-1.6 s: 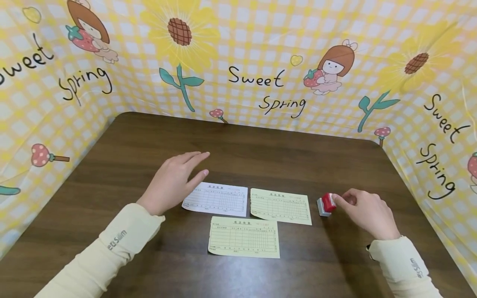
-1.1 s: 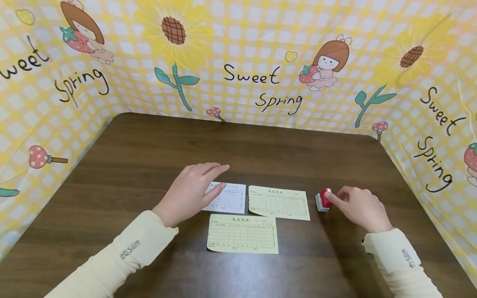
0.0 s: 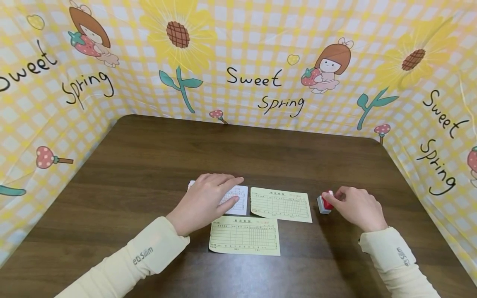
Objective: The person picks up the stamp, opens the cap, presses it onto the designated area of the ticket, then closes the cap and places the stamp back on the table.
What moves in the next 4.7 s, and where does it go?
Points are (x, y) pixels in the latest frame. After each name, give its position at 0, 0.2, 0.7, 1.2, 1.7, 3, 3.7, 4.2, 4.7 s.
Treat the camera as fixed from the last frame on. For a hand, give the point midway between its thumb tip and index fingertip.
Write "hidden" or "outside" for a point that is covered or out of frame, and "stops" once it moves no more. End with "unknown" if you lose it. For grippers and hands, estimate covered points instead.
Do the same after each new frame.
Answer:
red and grey stamp: (326, 202) (326, 202) (326, 203) (327, 202) (326, 196) (306, 187) (298, 189) (291, 191) (286, 192)
pale grey stamp cap: (320, 206) (320, 206) (320, 207) (321, 206) (318, 199) (294, 189) (286, 191) (279, 194) (274, 194)
left hand: (232, 188) (233, 189) (233, 190) (233, 191) (235, 192) (240, 194) (246, 194) (251, 195) (254, 194)
right hand: (320, 198) (320, 198) (320, 199) (321, 200) (319, 195) (300, 184) (293, 185) (286, 187) (283, 187)

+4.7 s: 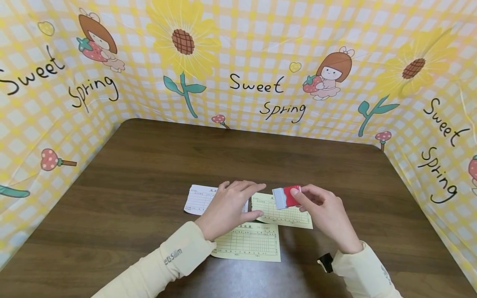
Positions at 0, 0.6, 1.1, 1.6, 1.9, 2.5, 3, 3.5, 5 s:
red and grey stamp: (288, 197) (285, 197) (283, 197) (281, 196) (284, 196) (282, 197) (296, 192) (301, 197) (297, 200)
pale grey stamp cap: (275, 199) (272, 199) (270, 198) (269, 197) (270, 198) (268, 197) (256, 196) (235, 193) (206, 194)
left hand: (256, 199) (260, 199) (262, 199) (263, 197) (264, 198) (263, 198) (250, 197) (229, 196) (199, 195)
right hand: (284, 192) (281, 192) (279, 191) (277, 193) (279, 193) (278, 193) (291, 189) (297, 194) (293, 196)

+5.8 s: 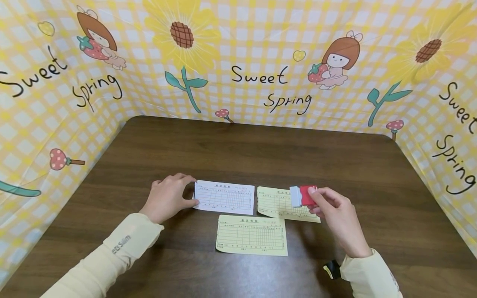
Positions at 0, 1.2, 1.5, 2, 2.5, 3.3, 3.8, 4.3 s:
pale grey stamp cap: (196, 190) (181, 193) stops
left hand: (190, 191) (175, 196) (173, 198) (177, 198) (176, 199) (181, 190) (194, 188) (205, 189)

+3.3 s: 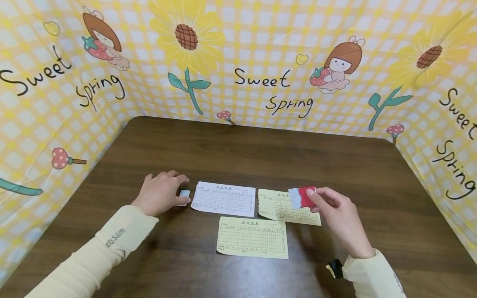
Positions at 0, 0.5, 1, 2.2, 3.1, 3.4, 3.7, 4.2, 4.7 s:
red and grey stamp: (303, 197) (302, 196) (300, 195) (283, 188) (270, 187) (266, 187) (263, 190) (258, 193) (253, 199)
left hand: (183, 191) (196, 189) (206, 190) (221, 194) (225, 196) stops
right hand: (298, 191) (297, 190) (296, 189) (277, 185) (263, 186) (260, 186) (257, 187) (250, 193) (244, 197)

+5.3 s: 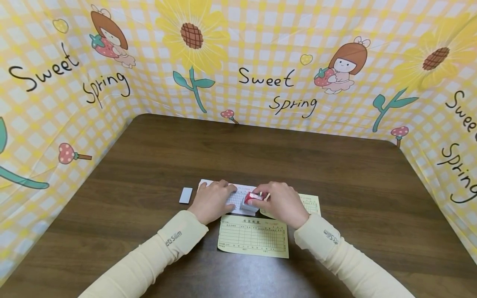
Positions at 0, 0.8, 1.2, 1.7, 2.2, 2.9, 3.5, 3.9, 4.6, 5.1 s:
red and grey stamp: (252, 202) (250, 204) (250, 204) (250, 203) (249, 203) (252, 195) (257, 197) (262, 203) (267, 208) (271, 215)
left hand: (228, 197) (227, 197) (227, 198) (227, 198) (227, 198) (228, 197) (230, 199) (233, 202) (237, 207) (240, 211)
right hand: (243, 199) (239, 202) (238, 201) (237, 201) (238, 202) (240, 195) (246, 198) (250, 202) (256, 208) (260, 213)

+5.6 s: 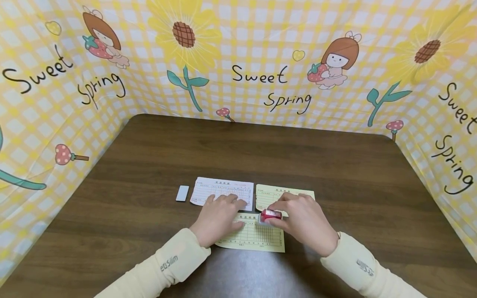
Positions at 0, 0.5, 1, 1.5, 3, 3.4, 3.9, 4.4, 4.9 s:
red and grey stamp: (271, 217) (273, 226) (276, 235) stops
left hand: (237, 213) (240, 218) (243, 223) stops
right hand: (258, 216) (261, 225) (265, 234) stops

